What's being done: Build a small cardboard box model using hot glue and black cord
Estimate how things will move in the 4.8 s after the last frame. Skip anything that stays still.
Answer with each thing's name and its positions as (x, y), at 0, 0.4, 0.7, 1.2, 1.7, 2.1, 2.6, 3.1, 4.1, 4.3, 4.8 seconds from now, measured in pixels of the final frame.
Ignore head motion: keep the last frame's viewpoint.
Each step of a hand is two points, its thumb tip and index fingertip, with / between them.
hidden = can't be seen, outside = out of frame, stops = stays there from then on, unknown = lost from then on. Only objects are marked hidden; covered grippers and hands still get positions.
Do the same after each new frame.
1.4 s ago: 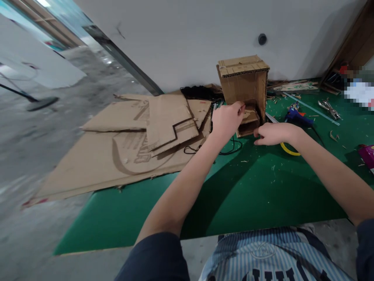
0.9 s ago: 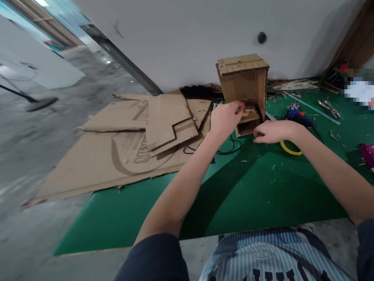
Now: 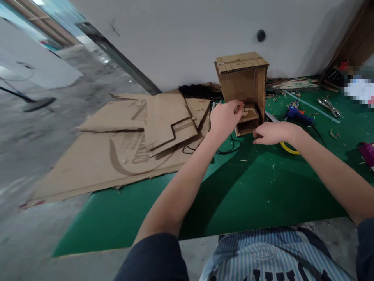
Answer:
left hand: (239, 106)/(242, 105) (240, 107)/(242, 108) (239, 108)/(240, 108) (239, 109)/(241, 110) (240, 109)/(241, 110) (241, 110)/(242, 109) (240, 110)/(239, 110) (241, 113)/(243, 111) (243, 113)/(246, 108) (244, 113)/(250, 110) (240, 113)/(245, 112)
right hand: (254, 143)/(259, 144) (254, 143)/(259, 144) (254, 143)/(260, 144) (239, 129)/(240, 130) (244, 117)/(245, 123) (247, 117)/(244, 122) (246, 114)/(242, 121) stops

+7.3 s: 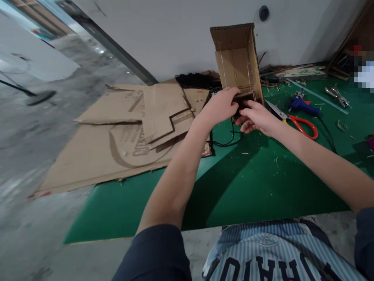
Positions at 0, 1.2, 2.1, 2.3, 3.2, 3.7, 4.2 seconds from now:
left hand: (232, 105)/(242, 95) (233, 103)/(239, 95) (237, 106)/(246, 100) (242, 109)/(248, 107) (246, 113)/(250, 108) (242, 107)/(251, 101) (238, 101)/(247, 101)
right hand: (239, 113)/(235, 107) (243, 111)/(239, 105) (243, 105)/(243, 106) (245, 108)/(245, 106) (247, 111)/(246, 108) (249, 107)/(250, 105) (250, 100)/(249, 99)

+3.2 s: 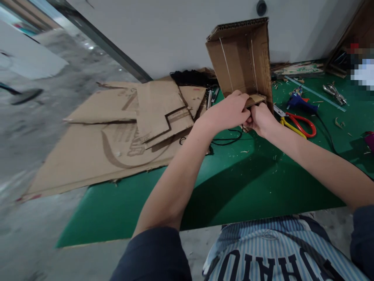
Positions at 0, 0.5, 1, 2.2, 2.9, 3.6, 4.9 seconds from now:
cardboard box model: (243, 70) (238, 68) (234, 72) (246, 109) stops
blue hot glue gun: (301, 103) (301, 103) (301, 103) hidden (309, 71) (283, 87) (272, 97)
left hand: (244, 111)/(249, 106) (240, 105)/(250, 99) (236, 99)/(246, 99) (246, 114)/(255, 103) (242, 117)/(252, 108) (241, 117)/(235, 120) (241, 118)/(238, 122)
right hand: (245, 109)/(244, 106) (248, 105)/(248, 103) (249, 98)/(248, 96) unknown

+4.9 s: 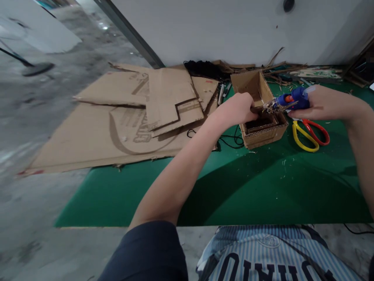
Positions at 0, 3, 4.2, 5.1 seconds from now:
blue hot glue gun: (293, 100) hidden (322, 54) (323, 55)
left hand: (254, 117)/(250, 121) (256, 115)/(248, 116) (256, 115)/(254, 113) (255, 113)/(252, 114)

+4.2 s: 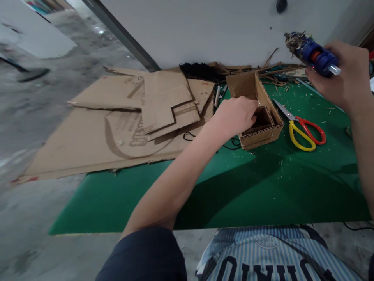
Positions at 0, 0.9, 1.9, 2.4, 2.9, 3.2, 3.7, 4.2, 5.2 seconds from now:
cardboard box model: (255, 112) (254, 111) (255, 111) (254, 111) (253, 110) (253, 111) (252, 110) (251, 111) (247, 105)
blue hot glue gun: (314, 54) (316, 54) (313, 56) (314, 56) (300, 110) (287, 120) (283, 116) (281, 115) (280, 123)
left hand: (252, 116)/(250, 114) (251, 114)/(248, 115) (251, 115)/(248, 115) (247, 116)/(247, 115) (238, 105)/(241, 107) (244, 108)/(244, 114) (243, 111)/(243, 117) (243, 112)/(242, 119) (241, 110)/(237, 122)
right hand: (309, 72)/(312, 70) (309, 72)/(314, 69) (307, 74)/(313, 71) (309, 74)/(320, 70) (296, 118)/(301, 116) (296, 118)/(296, 116) (290, 116)/(287, 113) (291, 112)/(291, 111) (291, 116)/(286, 116)

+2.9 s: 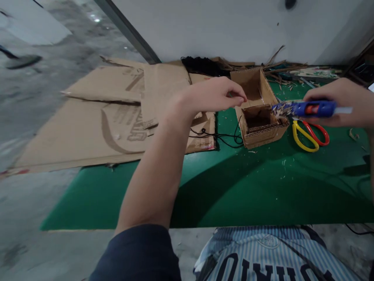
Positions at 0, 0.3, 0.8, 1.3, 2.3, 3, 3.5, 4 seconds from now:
cardboard box model: (258, 108) (257, 109) (257, 108) (256, 108) (252, 103) (252, 103) (252, 103) (251, 97)
blue hot glue gun: (307, 109) (292, 119) (288, 116) (287, 114) (285, 123) (283, 124) (281, 124) (280, 127)
left hand: (244, 102)/(245, 105) (249, 106)/(249, 112) (248, 108)/(248, 114) (248, 110)/(246, 117) (246, 108)/(241, 119) (243, 111)/(243, 121) (238, 112)/(245, 120) (236, 106)/(239, 118)
right hand: (304, 118)/(307, 116) (302, 117)/(302, 116) (295, 115)/(292, 112) (297, 112)/(297, 110) (296, 115)/(292, 115) (294, 113)/(294, 114) (294, 111)/(292, 113) (295, 116)/(294, 116)

